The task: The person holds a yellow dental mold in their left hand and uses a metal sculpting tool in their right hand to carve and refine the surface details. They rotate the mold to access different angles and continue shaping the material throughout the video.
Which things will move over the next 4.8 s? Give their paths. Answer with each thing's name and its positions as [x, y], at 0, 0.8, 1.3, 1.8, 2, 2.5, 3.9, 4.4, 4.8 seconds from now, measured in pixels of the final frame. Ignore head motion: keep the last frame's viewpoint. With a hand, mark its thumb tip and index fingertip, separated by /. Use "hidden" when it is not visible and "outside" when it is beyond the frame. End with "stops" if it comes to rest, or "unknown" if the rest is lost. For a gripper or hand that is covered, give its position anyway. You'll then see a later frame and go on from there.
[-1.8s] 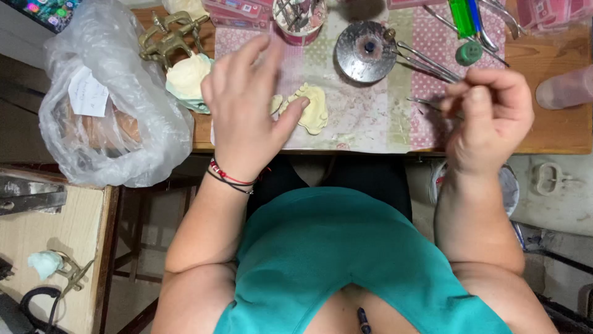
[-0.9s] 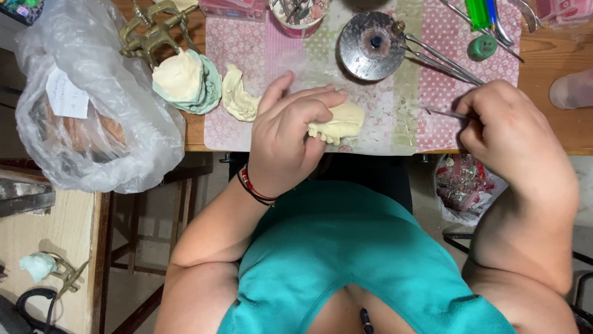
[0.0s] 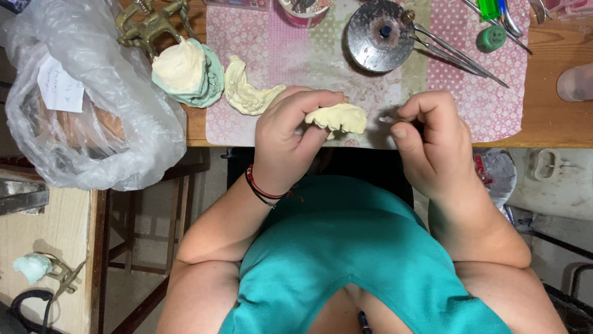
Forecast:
yellow upper-jaw dental mold: [337, 118] [336, 123] [342, 132] [334, 123] [330, 114] [334, 123] [333, 137] [335, 139] [335, 141]
metal sculpting tool: [397, 120] [394, 138] [384, 140] [412, 118] [385, 131] [365, 136] [358, 144] [369, 150] [363, 150]
left hand: [320, 125]/[339, 100] [330, 117]/[338, 108] [312, 120]/[347, 112] [323, 122]/[329, 112] [328, 115]/[338, 96] [333, 116]/[334, 111] [317, 132]/[339, 124] [332, 129]/[328, 130] [329, 129]/[338, 128]
right hand: [400, 123]/[409, 114] [373, 135]/[398, 131] [373, 135]/[401, 138] [393, 116]/[419, 109] [385, 128]/[398, 120] [365, 131]/[389, 139] [358, 139]/[392, 150] [366, 147]/[394, 152] [364, 152]/[399, 156]

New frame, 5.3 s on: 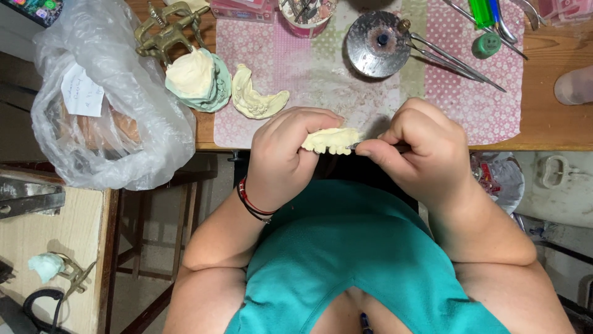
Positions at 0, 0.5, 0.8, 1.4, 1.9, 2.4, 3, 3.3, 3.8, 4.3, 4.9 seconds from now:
metal sculpting tool: [357, 147] [357, 148] [360, 145] [357, 141] [354, 137] [393, 116] [370, 151] [365, 147] [364, 136] [387, 121] [393, 134]
left hand: [303, 147]/[335, 125] [326, 129]/[322, 131] [331, 134]/[324, 133] [324, 130]/[329, 131] [315, 136]/[331, 130] [328, 132]/[320, 124] [315, 141]/[313, 143] [316, 151]/[320, 150] [322, 147]/[329, 150] [336, 142]/[327, 111] [327, 140]/[325, 101]
right hand: [359, 143]/[395, 151] [357, 147]/[385, 155] [360, 143]/[389, 147] [357, 138]/[390, 146] [354, 133]/[391, 143] [390, 120]/[408, 117] [372, 153]/[389, 150] [367, 146]/[387, 149] [368, 134]/[385, 143] [383, 126]/[387, 115] [377, 136]/[373, 118]

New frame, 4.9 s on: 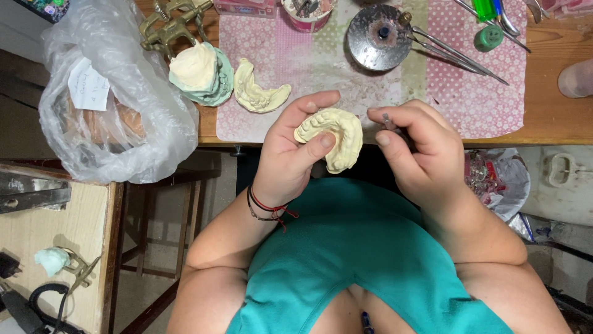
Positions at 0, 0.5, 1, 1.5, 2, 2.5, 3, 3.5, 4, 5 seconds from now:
yellow upper-jaw dental mold: [335, 135] [324, 138] [326, 142] [324, 138] [328, 138] [325, 132] [327, 138] [326, 122] [334, 126] [326, 136]
metal sculpting tool: [393, 127] [367, 144] [361, 146] [357, 139] [355, 141] [360, 138] [355, 136] [369, 120] [392, 134] [365, 146]
left hand: [328, 134]/[326, 96] [328, 138]/[309, 126] [338, 138]/[322, 132] [335, 134]/[322, 129] [332, 137]/[316, 130] [325, 132]/[307, 124] [332, 134]/[309, 133] [320, 127]/[303, 113] [342, 144]/[320, 99] [339, 141]/[333, 119]
right hand: [377, 129]/[373, 112] [366, 145]/[384, 144] [359, 142]/[382, 149] [358, 135]/[378, 142] [358, 138]/[378, 145] [362, 134]/[380, 143] [358, 131]/[377, 141] [375, 116]/[386, 124] [353, 149]/[365, 125] [369, 144]/[382, 145]

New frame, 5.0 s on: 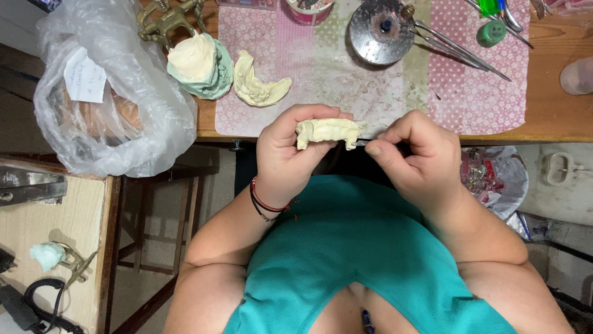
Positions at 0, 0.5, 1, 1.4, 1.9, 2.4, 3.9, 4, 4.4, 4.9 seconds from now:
yellow upper-jaw dental mold: [327, 131] [328, 135] [327, 144] [323, 143] [327, 135] [326, 132] [337, 134] [333, 132] stops
metal sculpting tool: [366, 141] [364, 140] [363, 148] [362, 151] [366, 141] [362, 142] hidden [375, 124] [365, 121] [358, 117]
left hand: [340, 136]/[334, 113] [333, 131]/[337, 115] [330, 134]/[336, 122] [327, 134]/[329, 125] [341, 139]/[335, 120] [339, 137]/[331, 119] [350, 180]/[326, 93] [352, 173]/[327, 96] [349, 160]/[321, 101] [355, 165]/[324, 108]
right hand: [369, 139]/[383, 140] [366, 139]/[380, 143] [366, 144]/[382, 146] [368, 147]/[383, 148] [370, 139]/[381, 144] [365, 140]/[377, 143] [370, 137]/[362, 115] [374, 135]/[386, 116] [376, 131]/[378, 120] [371, 130]/[370, 122]

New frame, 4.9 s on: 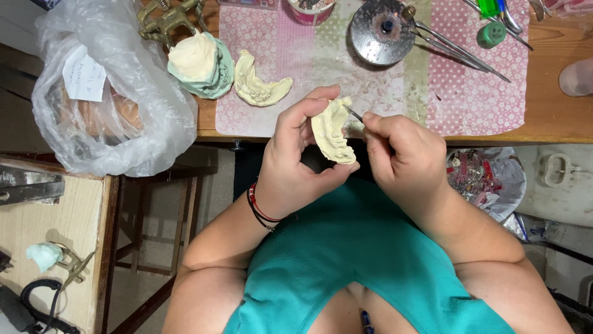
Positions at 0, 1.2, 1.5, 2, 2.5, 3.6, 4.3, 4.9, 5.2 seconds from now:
yellow upper-jaw dental mold: [332, 129] [334, 138] [284, 107] [276, 104] [284, 112] [297, 116] [323, 137] [324, 137] [325, 142]
metal sculpting tool: [359, 117] [385, 147] [359, 156] [323, 167] hidden [538, 139] [396, 120] [375, 122] [364, 122]
left hand: [356, 164]/[325, 108] [332, 158]/[345, 122] [307, 148]/[270, 80] [292, 137]/[257, 76] [302, 146]/[271, 87] [309, 156]/[290, 80] [304, 158]/[327, 104] [338, 187]/[322, 89] [329, 188]/[325, 98]
right hand: [372, 130]/[370, 122] [374, 121]/[362, 112] [419, 100]/[404, 78] [332, 154]/[314, 130] [472, 148]/[479, 112] [530, 145]/[523, 140] [404, 126]/[407, 119] [388, 121]/[390, 117] [385, 117]/[379, 121]

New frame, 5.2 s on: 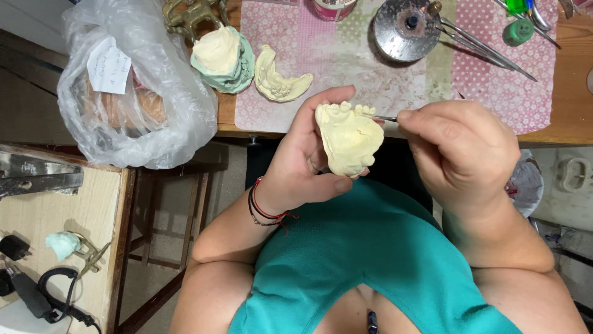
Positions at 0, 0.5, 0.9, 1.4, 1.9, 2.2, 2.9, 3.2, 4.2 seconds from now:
yellow upper-jaw dental mold: [349, 138] [346, 143] [345, 146] [345, 148] [342, 147] [342, 146] [327, 136] [337, 137] [344, 140]
metal sculpting tool: [389, 119] [382, 124] [378, 131] [375, 134] [381, 134] [377, 134] [378, 129] [378, 136] [375, 142]
left hand: [353, 184]/[350, 94] [353, 191]/[352, 105] [358, 190]/[351, 111] [352, 190]/[353, 115] [344, 190]/[346, 95] [342, 188]/[345, 92] [284, 111]/[360, 113] [310, 110]/[368, 126] [335, 108]/[372, 131]
right hand: [411, 114]/[405, 118] [404, 122]/[397, 127] [398, 135]/[391, 130] [396, 142]/[387, 136] [400, 137]/[395, 138] [395, 140]/[390, 138] [397, 128]/[390, 119] [392, 135]/[401, 131] [387, 138]/[408, 141]

